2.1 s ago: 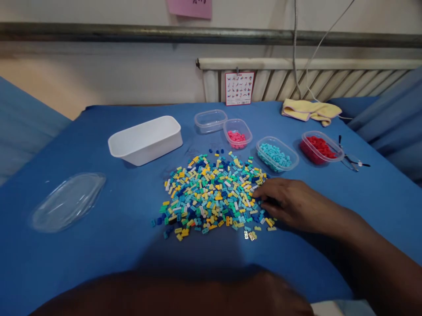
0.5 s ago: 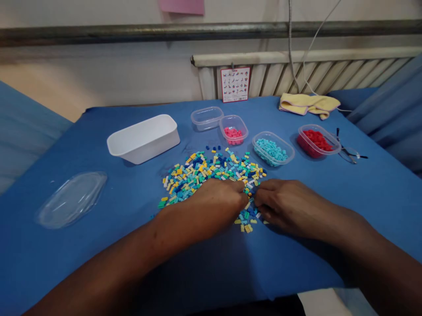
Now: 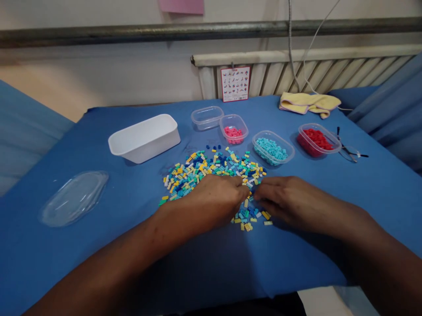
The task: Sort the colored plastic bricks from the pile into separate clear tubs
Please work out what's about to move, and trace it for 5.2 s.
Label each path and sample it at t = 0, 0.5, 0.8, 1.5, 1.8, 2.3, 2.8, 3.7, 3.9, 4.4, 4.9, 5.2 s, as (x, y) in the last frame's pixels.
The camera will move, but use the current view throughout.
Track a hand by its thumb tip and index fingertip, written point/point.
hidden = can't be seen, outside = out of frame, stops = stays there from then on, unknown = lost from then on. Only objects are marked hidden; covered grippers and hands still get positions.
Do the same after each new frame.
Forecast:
left hand: (235, 199)/(236, 201) outside (298, 313)/(291, 301) (292, 306)/(287, 297) (291, 303)/(285, 296) (292, 304)/(285, 295) (289, 302)/(284, 295) (290, 302)/(289, 298) (291, 305)/(290, 299) (292, 304)/(291, 300) stops
right hand: (263, 202)/(261, 206) (253, 200)/(257, 208) (255, 200)/(256, 204) (287, 149)/(286, 147) (284, 146)/(283, 145) (286, 145)/(283, 143) (284, 147)/(280, 143) (244, 205)/(231, 199) (247, 206)/(237, 198) (247, 204)/(236, 204) (244, 204)/(239, 202) (240, 207)/(234, 203)

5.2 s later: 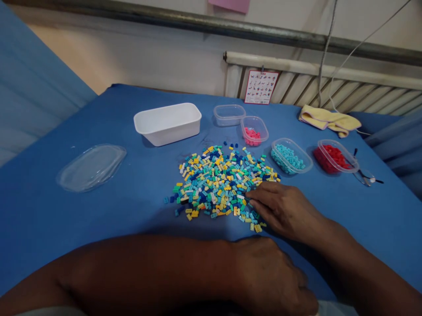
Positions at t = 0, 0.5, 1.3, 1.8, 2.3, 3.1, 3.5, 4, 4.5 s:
light blue brick: hidden hidden hidden hidden (257, 180) (297, 151) hidden hidden hidden
left hand: (293, 310)/(290, 306) (293, 309)/(290, 307) outside/(294, 311) (296, 313)/(293, 309) outside/(295, 310) (295, 312)/(291, 306) (292, 310)/(292, 305) (294, 313)/(292, 307) (295, 312)/(293, 307)
right hand: (252, 205)/(246, 201) (253, 208)/(249, 205) (252, 195)/(246, 195) (255, 198)/(252, 200) (261, 186)/(259, 186) (301, 154)/(295, 150) (269, 189)/(260, 190) (273, 193)/(268, 194) (259, 192)/(254, 192)

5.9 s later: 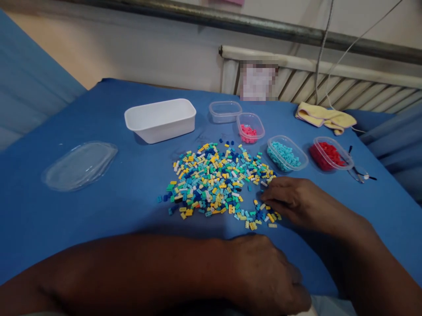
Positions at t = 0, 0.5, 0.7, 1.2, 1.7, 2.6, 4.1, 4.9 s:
light blue brick: hidden (264, 194) (265, 192) (295, 156) hidden hidden hidden hidden
right hand: (269, 204)/(260, 205) (267, 201)/(266, 203) (265, 195)/(262, 194) (295, 162)/(294, 157) (285, 171)/(281, 167) (263, 186)/(255, 182) (253, 201)/(251, 207) (257, 223)/(249, 226)

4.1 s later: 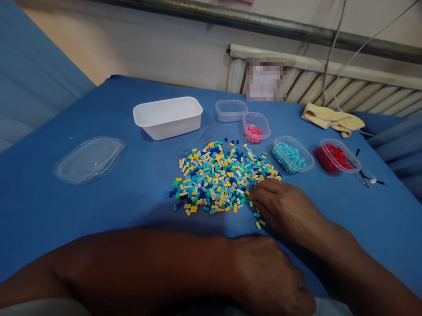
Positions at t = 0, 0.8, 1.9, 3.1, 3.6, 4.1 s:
right hand: (257, 200)/(254, 206) (261, 222)/(253, 224) (267, 212)/(258, 215) (275, 183)/(268, 180) (242, 208)/(240, 208) (248, 206)/(244, 204)

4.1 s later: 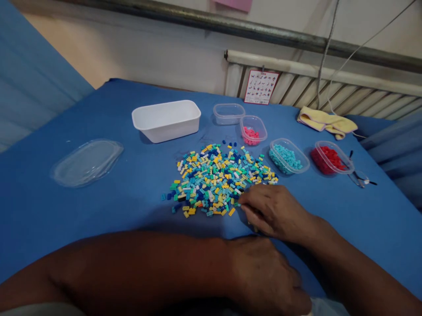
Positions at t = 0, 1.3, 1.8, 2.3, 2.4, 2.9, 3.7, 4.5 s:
clear tub of light blue bricks: (289, 157) (289, 157) (289, 157) (289, 157) (289, 157) (289, 157) (294, 147) (296, 149)
light blue brick: hidden hidden hidden (265, 172) (276, 165) (295, 155) hidden hidden
left hand: (286, 309)/(284, 305) outside/(303, 280) (303, 312)/(302, 280) (303, 311)/(301, 280) (302, 313)/(302, 281) (302, 312)/(302, 281) stops
right hand: (246, 208)/(242, 206) (268, 175)/(259, 165) (267, 175)/(258, 169) (273, 178)/(263, 174) (283, 171)/(274, 167) (296, 161)/(292, 155) (282, 160)/(279, 153) (270, 168)/(262, 163)

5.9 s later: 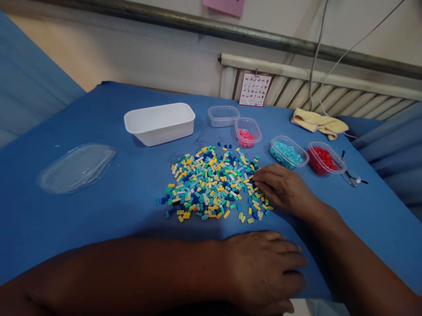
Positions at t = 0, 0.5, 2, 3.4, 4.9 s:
right hand: (258, 185)/(253, 183) (256, 167)/(252, 167) (253, 173)/(247, 170) (265, 156)/(263, 154) (273, 156)/(267, 153)

